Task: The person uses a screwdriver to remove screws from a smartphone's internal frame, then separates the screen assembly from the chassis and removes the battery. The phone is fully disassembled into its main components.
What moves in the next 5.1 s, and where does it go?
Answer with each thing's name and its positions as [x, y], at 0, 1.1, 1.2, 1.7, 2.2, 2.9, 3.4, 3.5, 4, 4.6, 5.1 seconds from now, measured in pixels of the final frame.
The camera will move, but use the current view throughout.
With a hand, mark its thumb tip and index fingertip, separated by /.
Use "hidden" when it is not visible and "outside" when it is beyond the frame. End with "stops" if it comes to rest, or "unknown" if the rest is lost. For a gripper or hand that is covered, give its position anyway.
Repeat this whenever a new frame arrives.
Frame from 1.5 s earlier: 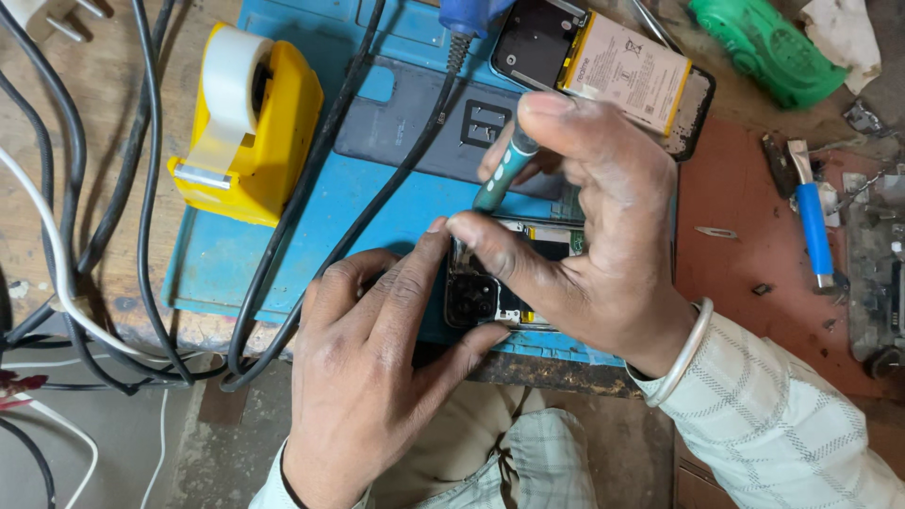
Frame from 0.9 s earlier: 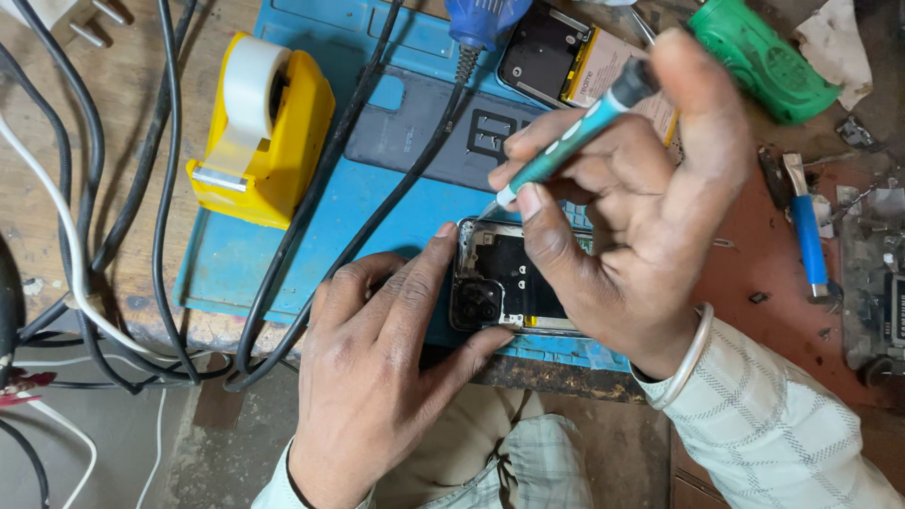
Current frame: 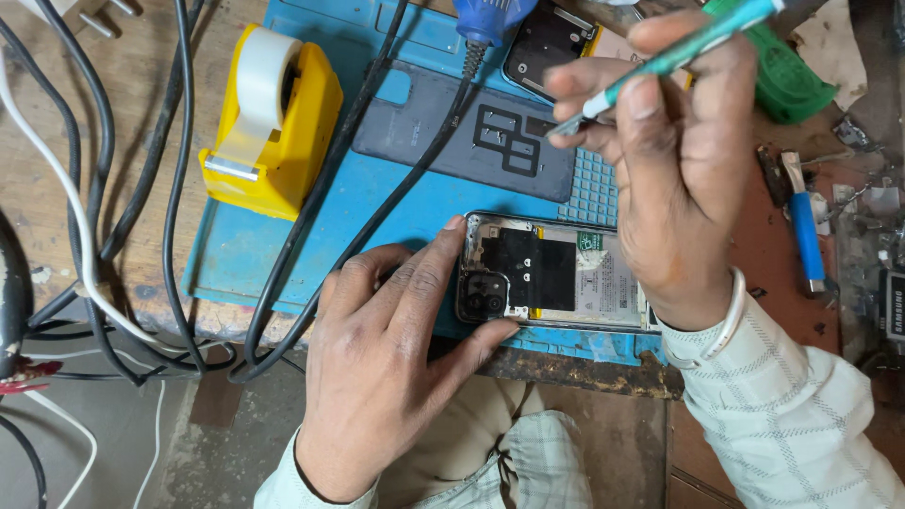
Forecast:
teal precision screwdriver: [670, 61] [536, 210] [532, 205] [545, 175] [546, 194] [544, 186] [580, 148] [614, 118] [641, 49] [537, 206] [517, 237]
opened smartphone with camera module: [566, 276] [552, 272] [545, 275] [548, 275] [554, 279] [554, 268] [554, 268] [554, 268] [554, 268] [534, 273] [540, 274]
left hand: [508, 332]/[451, 217] [504, 334]/[438, 207] [504, 334]/[437, 209] [504, 332]/[441, 209] [505, 329]/[448, 302] [511, 343]/[441, 336] [511, 343]/[440, 336] [512, 340]/[440, 336] [510, 339]/[439, 343] [499, 338]/[440, 327] [495, 335]/[446, 319]
right hand: [629, 124]/[678, 34] [512, 246]/[561, 137] [522, 239]/[544, 130] [538, 221]/[602, 108] [525, 233]/[595, 127] [519, 231]/[575, 106] [549, 195]/[658, 34] [563, 166]/[682, 25] [628, 84]/[634, 43] [509, 258]/[577, 120] [493, 277]/[542, 159]

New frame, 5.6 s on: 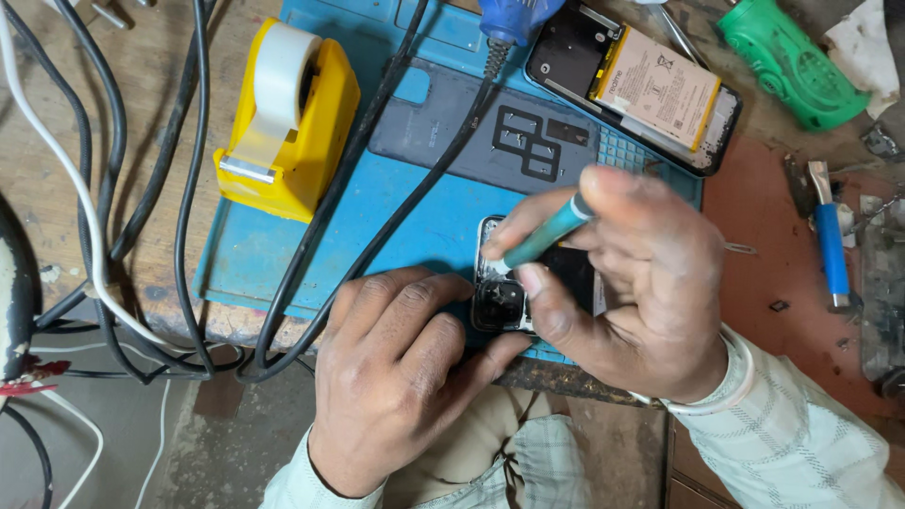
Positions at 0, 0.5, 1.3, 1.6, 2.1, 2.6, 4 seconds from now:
teal precision screwdriver: [546, 235] [549, 232] [545, 219] [546, 226] [535, 245] [543, 253] [669, 47]
right hand: [527, 287]/[579, 168] [541, 278]/[580, 175] [521, 273]/[590, 158] [528, 277]/[580, 160] [519, 288]/[559, 192] [520, 300]/[587, 202] [654, 86]/[673, 33]

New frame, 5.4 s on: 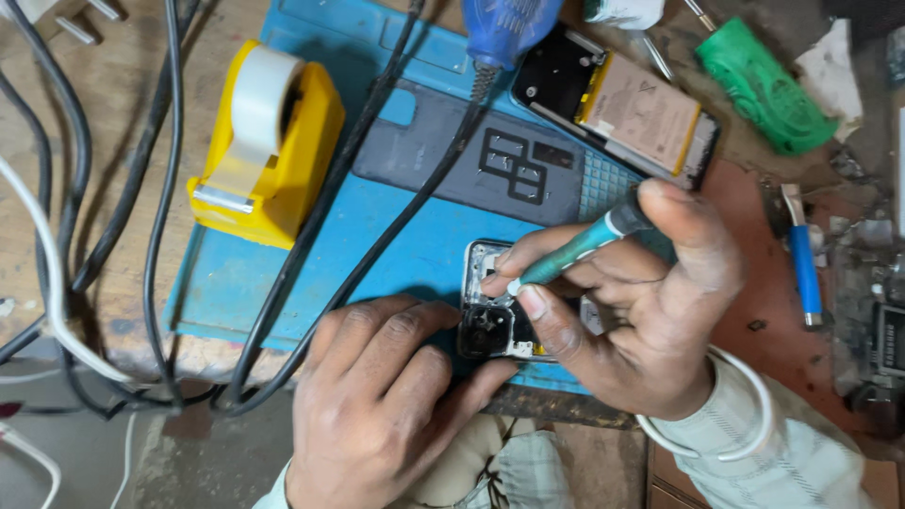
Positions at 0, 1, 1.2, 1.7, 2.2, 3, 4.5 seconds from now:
teal precision screwdriver: [573, 252] [564, 281] [560, 290] [581, 272] [561, 266] [574, 264] [593, 247]
opened smartphone with camera module: [568, 305] [577, 306] [578, 312] [552, 318] [561, 324] [561, 324] [554, 319]
left hand: [503, 370]/[450, 357] [508, 362]/[452, 360] [505, 367]/[451, 361] [510, 379]/[457, 358] [75, 270]/outside [145, 266]/[30, 215] [473, 345]/[472, 296]
right hand: [533, 297]/[639, 175] [542, 309]/[617, 222] [547, 315]/[623, 235] [547, 291]/[622, 194] [542, 320]/[654, 228] [544, 293]/[626, 205] [557, 278]/[686, 193]

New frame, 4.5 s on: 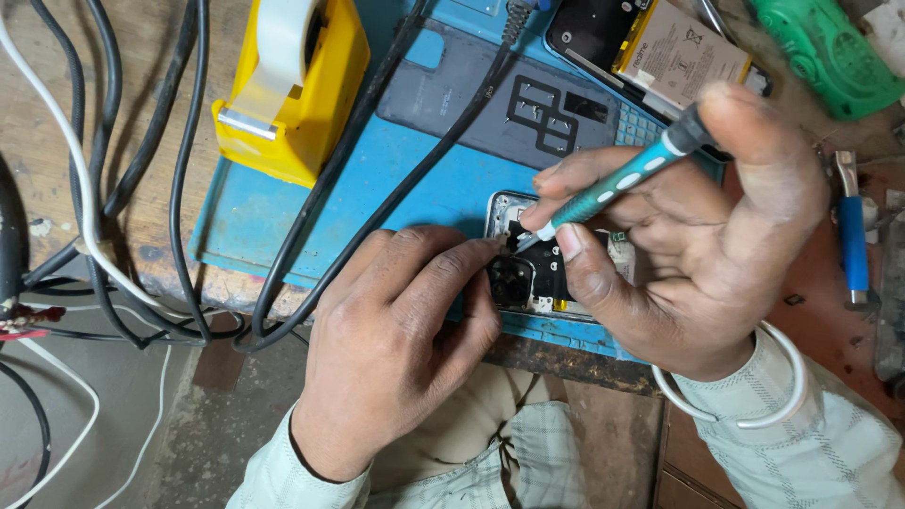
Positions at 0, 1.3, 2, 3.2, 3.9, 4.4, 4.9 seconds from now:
teal precision screwdriver: [614, 185] [611, 188] [641, 200] [640, 261] [627, 292] [645, 287] [631, 300]
opened smartphone with camera module: [568, 263] [571, 264] [572, 265] [579, 244] stops
left hand: [484, 295]/[486, 242] [477, 319]/[469, 283] [500, 291]/[486, 247] [509, 335]/[470, 267] [516, 338]/[466, 305] [510, 368]/[474, 322] unknown
right hand: [574, 228]/[719, 108] [567, 239]/[704, 113] [591, 246]/[776, 129] [616, 311]/[726, 207] [598, 331]/[682, 262] [605, 331]/[710, 272] [604, 313]/[696, 231]

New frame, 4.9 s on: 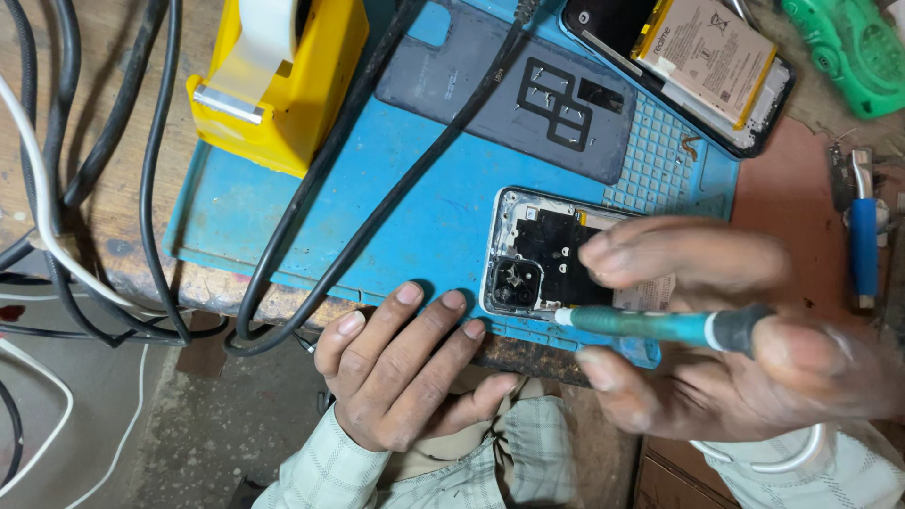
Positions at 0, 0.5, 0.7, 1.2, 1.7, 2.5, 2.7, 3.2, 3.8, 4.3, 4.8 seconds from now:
teal precision screwdriver: [656, 325] [657, 321] [710, 297] [795, 242] [851, 190] [806, 211] [670, 238] [714, 282] [691, 320] [683, 316] [719, 304]
right hand: [618, 327]/[757, 267] [607, 372]/[712, 331] [695, 329]/[626, 280] [743, 248]/[736, 223] [796, 190]/[813, 173] [707, 235]/outside [624, 277]/[824, 162] [712, 291]/[615, 257] [657, 332]/[812, 279] [623, 344]/[760, 293] [639, 325]/[680, 238]

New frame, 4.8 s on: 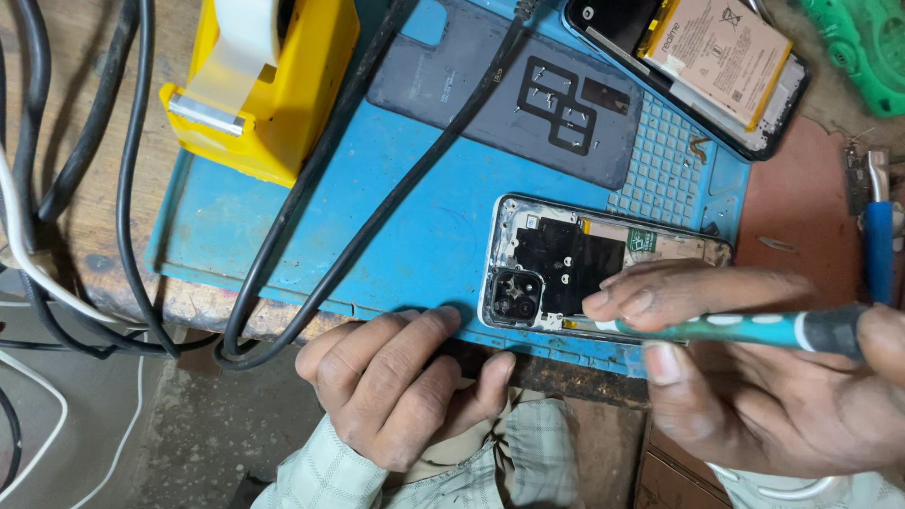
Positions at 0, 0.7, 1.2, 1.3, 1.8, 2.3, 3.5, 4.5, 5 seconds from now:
teal precision screwdriver: [728, 328] [737, 336] [756, 320] [778, 332] [852, 255] [659, 290] [583, 309] [876, 219] [816, 228]
left hand: [500, 352]/[449, 370] [501, 343]/[471, 333] [516, 342]/[479, 322] [548, 354]/[510, 323] [550, 132]/[552, 119] [470, 319]/[446, 292] [487, 347]/[464, 321] [512, 328]/[475, 287] [518, 336]/[472, 292]
right hand: [642, 345]/[688, 257] [653, 356]/[705, 275] [664, 348]/[694, 286] [680, 359]/[688, 288] [837, 251]/[809, 222] [611, 311]/[826, 250] [544, 338]/[638, 273] [824, 264]/[846, 241] [655, 340]/[738, 235]

